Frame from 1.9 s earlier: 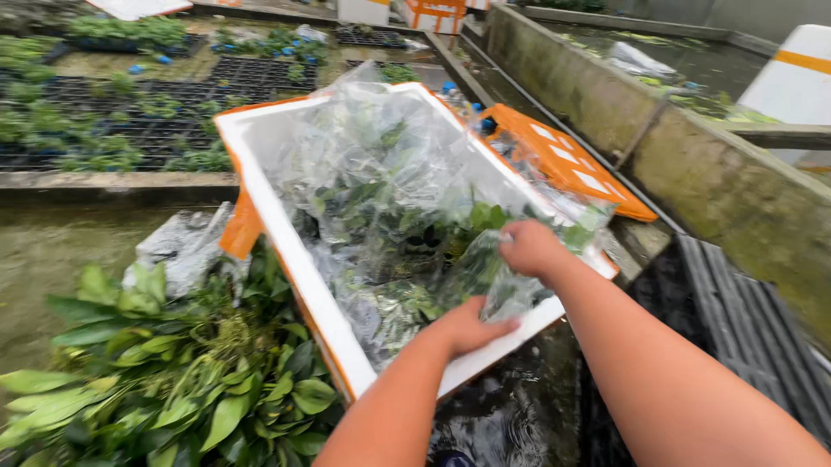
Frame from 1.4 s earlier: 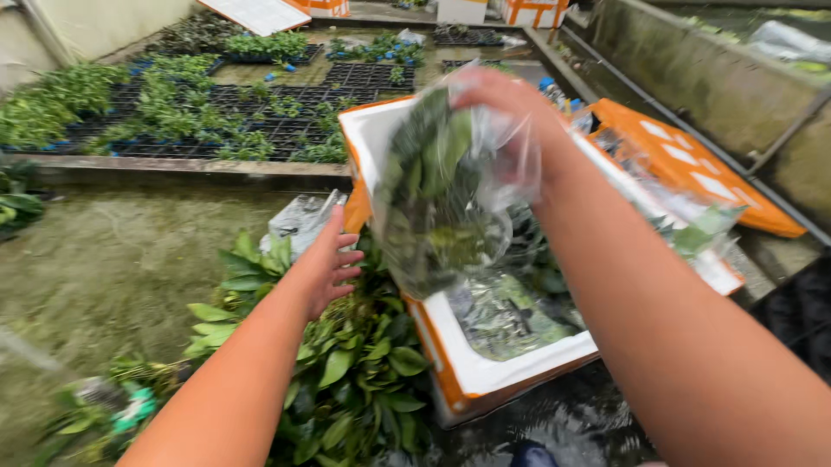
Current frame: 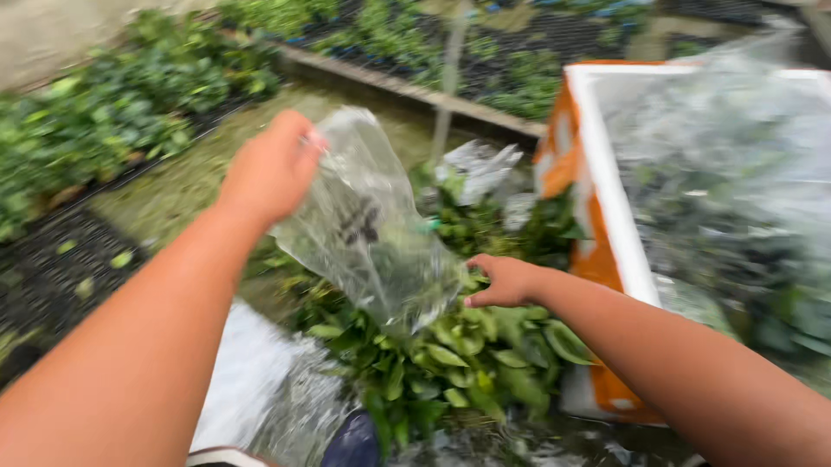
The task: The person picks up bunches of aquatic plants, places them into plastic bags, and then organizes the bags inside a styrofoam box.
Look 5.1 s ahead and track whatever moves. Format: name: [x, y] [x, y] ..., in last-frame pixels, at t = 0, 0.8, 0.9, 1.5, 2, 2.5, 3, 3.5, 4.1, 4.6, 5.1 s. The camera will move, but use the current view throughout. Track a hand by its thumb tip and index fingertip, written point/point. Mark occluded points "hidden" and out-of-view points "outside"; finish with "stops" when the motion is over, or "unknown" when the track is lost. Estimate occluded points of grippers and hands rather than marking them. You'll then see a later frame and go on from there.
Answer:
clear plastic plant bag: [364, 227] [190, 427] [186, 433] [194, 444] [208, 385] stops
clear plastic plant bag: [715, 331] [715, 331] [715, 331] [715, 331] [715, 331] [715, 331] [715, 331] [715, 331] [729, 311] [677, 158] [519, 222]
bunch of green aquatic plants: hidden hidden hidden hidden hidden hidden [692, 344] [692, 344] [703, 335] [622, 178] [471, 291]
hanging hose with green sprinkler nozzle: [428, 226] [428, 226] [430, 226] hidden hidden [564, 247] [500, 222] [440, 198] stops
left hand: [321, 149]/[316, 143] outside outside outside [157, 311]/[172, 323] [572, 250]/[565, 262] [769, 233]/[728, 241] [680, 313]/[659, 290] [693, 267]/[684, 249] [708, 149]/[644, 87] [503, 126]/[494, 135]
right hand: [461, 301]/[463, 267] [231, 342]/[235, 312] [227, 348]/[230, 317] [323, 372]/[303, 354] [284, 240]/[289, 245] [572, 275]/[594, 275] [676, 335]/[678, 306] [646, 350]/[679, 286] [690, 298]/[711, 281] [740, 110]/[734, 115] [577, 140]/[565, 147]

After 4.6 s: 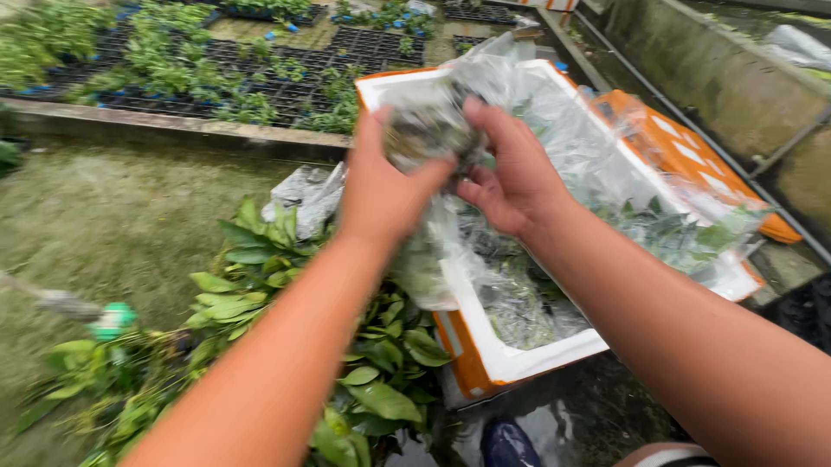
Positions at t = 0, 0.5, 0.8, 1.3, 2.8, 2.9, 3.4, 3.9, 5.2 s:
clear plastic plant bag: [426, 182] [309, 282] [273, 216] [19, 387] outside outside outside hidden hidden
bunch of green aquatic plants: [426, 188] [337, 333] [367, 377] [367, 377] hidden hidden hidden hidden hidden
left hand: [452, 164]/[391, 115] [269, 179]/[270, 186] [203, 136]/[173, 100] outside outside outside [271, 343]/[274, 315] [456, 321]/[453, 296] [510, 286]/[514, 264]
right hand: [466, 124]/[469, 127] [359, 171]/[354, 178] [345, 122]/[338, 135] [239, 308]/[247, 278] outside outside/[32, 466] [294, 289]/[298, 257] [416, 248]/[411, 247] [515, 270]/[529, 282]

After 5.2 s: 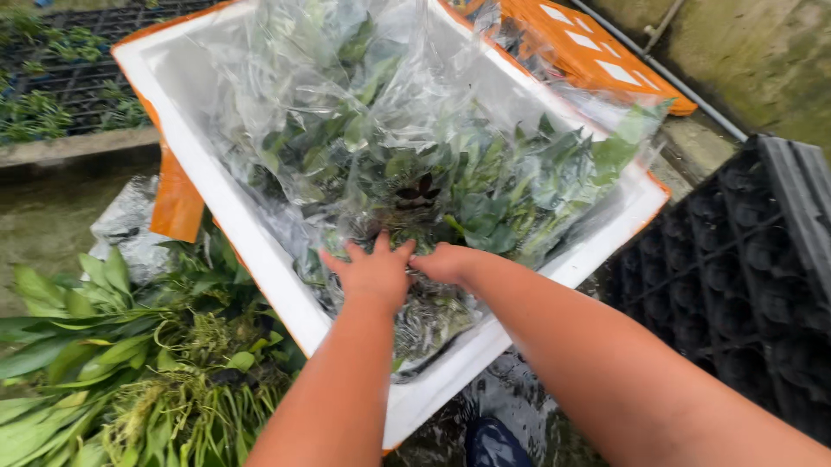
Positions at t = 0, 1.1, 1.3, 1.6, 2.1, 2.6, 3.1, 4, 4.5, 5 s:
clear plastic plant bag: [426, 318] [410, 269] [417, 278] [201, 348] outside outside outside outside outside hidden
bunch of green aquatic plants: [426, 324] [417, 277] [421, 273] [321, 246] [136, 386] [181, 407] [177, 350] [104, 366] [91, 363] [157, 387]
left hand: [406, 277]/[407, 245] [332, 198]/[343, 195] [326, 211]/[339, 196] [157, 277]/[147, 205] outside/[20, 459] [39, 432]/[38, 433] outside outside outside unknown
right hand: [410, 252]/[435, 255] [449, 270]/[443, 247] [427, 243]/[439, 226] [270, 213]/[326, 208] outside outside/[126, 351] [89, 323]/[136, 305] outside outside unknown

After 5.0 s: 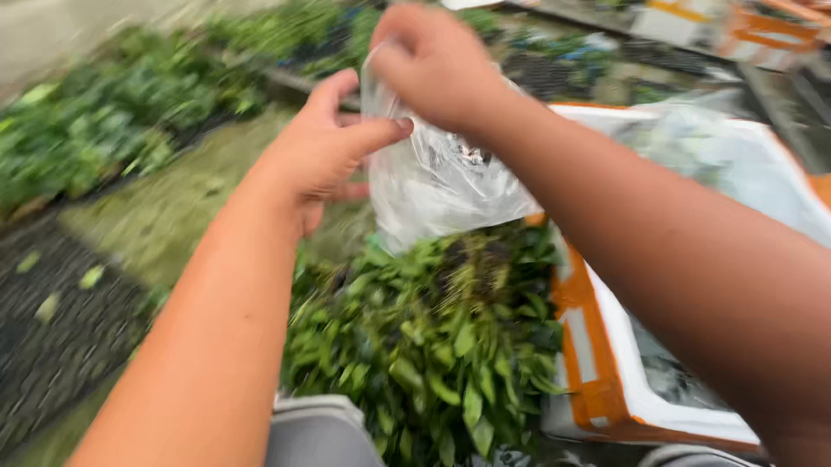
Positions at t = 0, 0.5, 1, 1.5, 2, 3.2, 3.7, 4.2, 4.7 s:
clear plastic plant bag: [448, 169] [125, 456] outside outside outside stops
bunch of green aquatic plants: hidden hidden hidden hidden hidden outside outside [830, 357] [780, 329]
left hand: [413, 142]/[358, 83] outside outside outside [257, 443]/[234, 452] [683, 344]/[680, 302] [618, 257]/[598, 263] [716, 333]/[713, 352] [789, 376]/[717, 305]
right hand: [399, 58]/[385, 62] outside/[81, 437] outside outside [272, 382]/[269, 371] [794, 287]/outside [762, 351]/[767, 360] outside [777, 282]/[780, 291]

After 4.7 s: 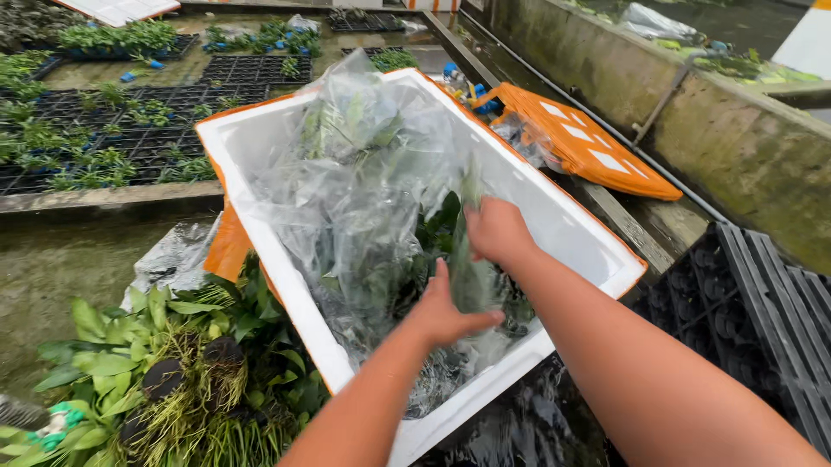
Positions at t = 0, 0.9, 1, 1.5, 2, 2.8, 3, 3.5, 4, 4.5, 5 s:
clear plastic plant bag: [478, 266] [74, 376] [55, 410] outside outside outside outside hidden hidden outside outside
bunch of green aquatic plants: [478, 272] [119, 354] [98, 392] outside outside outside outside outside stops
left hand: [500, 315]/[442, 263] [116, 365]/[184, 348] [87, 408]/[181, 395] outside outside outside outside unknown
right hand: [468, 219]/[478, 222] [149, 311]/[193, 305] [110, 347]/[163, 310] outside outside/[81, 388] outside unknown

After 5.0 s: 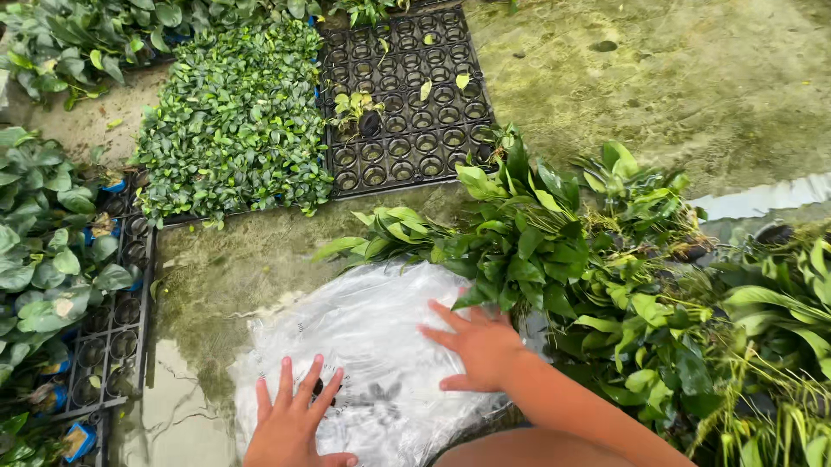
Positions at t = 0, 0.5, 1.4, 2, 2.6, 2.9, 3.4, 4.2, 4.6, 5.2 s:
clear plastic plant bag: [370, 370] [391, 374] [371, 358] [371, 358] hidden hidden hidden hidden hidden hidden
left hand: [361, 457]/[342, 368] [376, 447]/[364, 357] [405, 357]/[397, 312] outside unknown
right hand: [437, 383]/[415, 329] [471, 364]/[451, 319] [495, 373]/[486, 342] outside outside outside outside outside outside unknown

